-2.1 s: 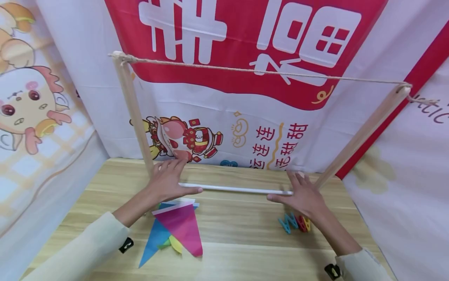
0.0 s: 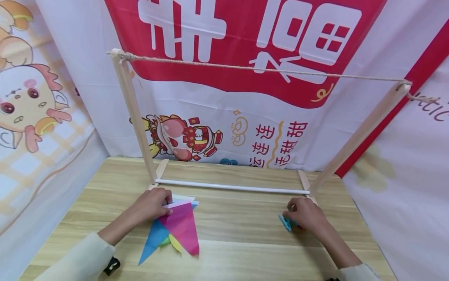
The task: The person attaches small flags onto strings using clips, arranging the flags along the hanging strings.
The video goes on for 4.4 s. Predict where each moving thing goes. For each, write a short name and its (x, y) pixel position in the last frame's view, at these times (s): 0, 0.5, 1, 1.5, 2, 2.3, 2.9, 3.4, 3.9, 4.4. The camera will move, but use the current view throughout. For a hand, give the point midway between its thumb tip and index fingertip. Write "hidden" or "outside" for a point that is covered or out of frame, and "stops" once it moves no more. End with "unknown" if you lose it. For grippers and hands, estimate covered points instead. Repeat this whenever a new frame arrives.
pink triangular flag: (182, 225) (181, 224) (180, 224) (183, 222) (188, 217) (191, 213) (195, 194) (194, 180) (191, 168) (190, 158)
blue clothespin: hidden hidden hidden hidden hidden (291, 206) (288, 199) (282, 192) (280, 183) (280, 180)
left hand: (169, 209) (169, 207) (168, 206) (173, 200) (179, 194) (181, 190) (180, 172) (175, 161) (172, 151) (169, 142)
right hand: (281, 210) (279, 210) (279, 209) (278, 206) (281, 198) (281, 195) (282, 188) (276, 184) (274, 175) (273, 171)

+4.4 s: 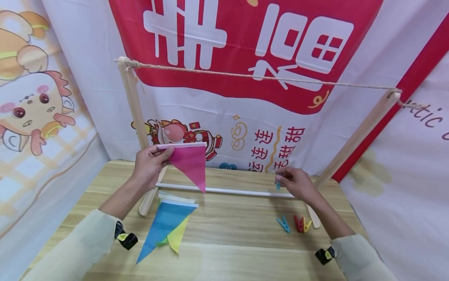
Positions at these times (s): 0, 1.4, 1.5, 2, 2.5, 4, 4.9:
pink triangular flag: (191, 161) (191, 145) (192, 143) (191, 137) (191, 132) (189, 115) (185, 104)
blue clothespin: (278, 183) (276, 163) (276, 162) (273, 155) (269, 149) (240, 119) (222, 105)
left hand: (171, 146) (170, 126) (171, 124) (169, 116) (168, 109) (162, 88) (157, 76)
right hand: (272, 175) (269, 155) (269, 153) (265, 147) (261, 141) (231, 111) (211, 96)

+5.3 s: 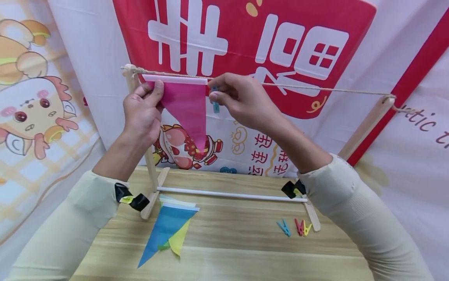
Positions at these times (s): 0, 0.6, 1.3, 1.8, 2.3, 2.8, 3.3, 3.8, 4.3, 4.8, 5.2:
blue clothespin: (215, 102) (207, 83) (196, 67) (187, 65) (180, 65) (178, 72) stops
left hand: (160, 78) (158, 76) (157, 74) (156, 74) (156, 73) (158, 74) (159, 75) (158, 78) (159, 81) (160, 86) (162, 92)
right hand: (205, 94) (198, 69) (188, 49) (179, 46) (172, 48) (168, 58) (168, 61) (170, 62) (178, 63) (185, 64) (191, 73)

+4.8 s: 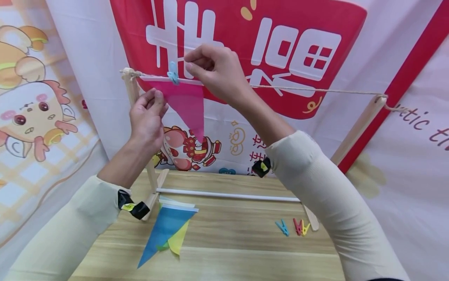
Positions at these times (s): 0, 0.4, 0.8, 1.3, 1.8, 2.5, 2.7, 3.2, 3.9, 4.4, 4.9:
left hand: (157, 88) (159, 94) (159, 99) (163, 106) (162, 112) (167, 123) (170, 126) (171, 135) (184, 153) (189, 164) (190, 176)
right hand: (183, 65) (188, 74) (192, 77) (196, 88) (202, 102) (220, 124) (224, 128) (232, 138) (245, 154) (247, 162) (249, 174)

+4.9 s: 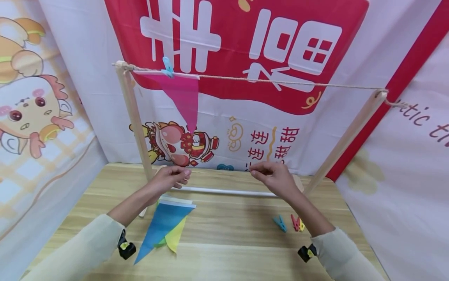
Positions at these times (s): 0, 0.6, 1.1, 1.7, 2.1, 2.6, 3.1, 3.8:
left hand: (187, 172) (182, 186) (179, 192) (175, 196) (175, 200) (172, 204) stops
right hand: (247, 171) (248, 183) (253, 194) (264, 206) (268, 211) (270, 213) (270, 219) (270, 219)

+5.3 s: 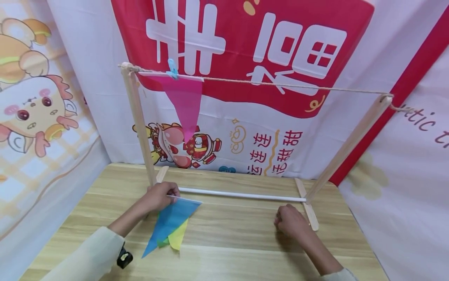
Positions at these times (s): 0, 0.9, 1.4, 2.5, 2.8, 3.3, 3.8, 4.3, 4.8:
blue triangular flag: (170, 219) (182, 207) (188, 199) (202, 182) (204, 175) (208, 168) (212, 162) (216, 155) (216, 147)
blue clothespin: hidden (277, 211) (278, 204) (274, 192) (274, 186) (273, 178) (272, 174) (271, 167) (268, 165)
left hand: (175, 198) (186, 188) (188, 185) (193, 172) (199, 163) (200, 156) (204, 152) (207, 142) (205, 134)
right hand: (274, 221) (272, 213) (271, 205) (267, 196) (266, 190) (263, 180) (263, 175) (261, 169) (259, 165)

